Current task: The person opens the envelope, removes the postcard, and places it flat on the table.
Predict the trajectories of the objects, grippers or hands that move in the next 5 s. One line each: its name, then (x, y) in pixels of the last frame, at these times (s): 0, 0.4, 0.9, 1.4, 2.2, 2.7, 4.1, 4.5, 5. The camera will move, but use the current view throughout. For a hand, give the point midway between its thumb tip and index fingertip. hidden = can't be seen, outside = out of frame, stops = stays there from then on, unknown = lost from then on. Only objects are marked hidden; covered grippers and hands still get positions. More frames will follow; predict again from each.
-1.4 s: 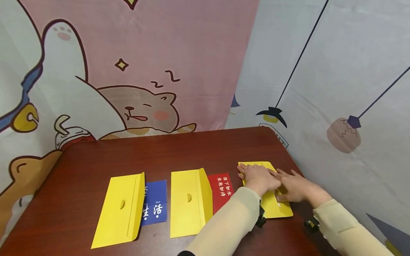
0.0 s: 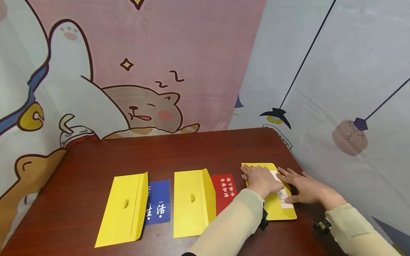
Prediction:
white postcard: (283, 191) (283, 191) (282, 188) (284, 188) (287, 187) (290, 187) (299, 182) stops
right hand: (284, 189) (286, 178) (287, 177) (286, 180) (290, 180) (295, 179) (310, 174) (312, 173) (314, 173)

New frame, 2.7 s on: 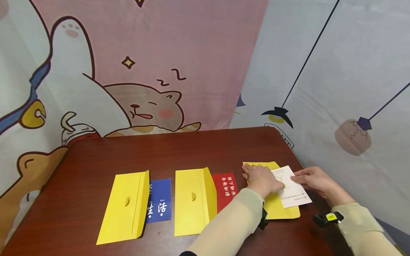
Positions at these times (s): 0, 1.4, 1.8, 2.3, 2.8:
white postcard: (291, 187) (300, 182) (302, 181) stops
right hand: (296, 178) (312, 173) (314, 173) (316, 173) (317, 171)

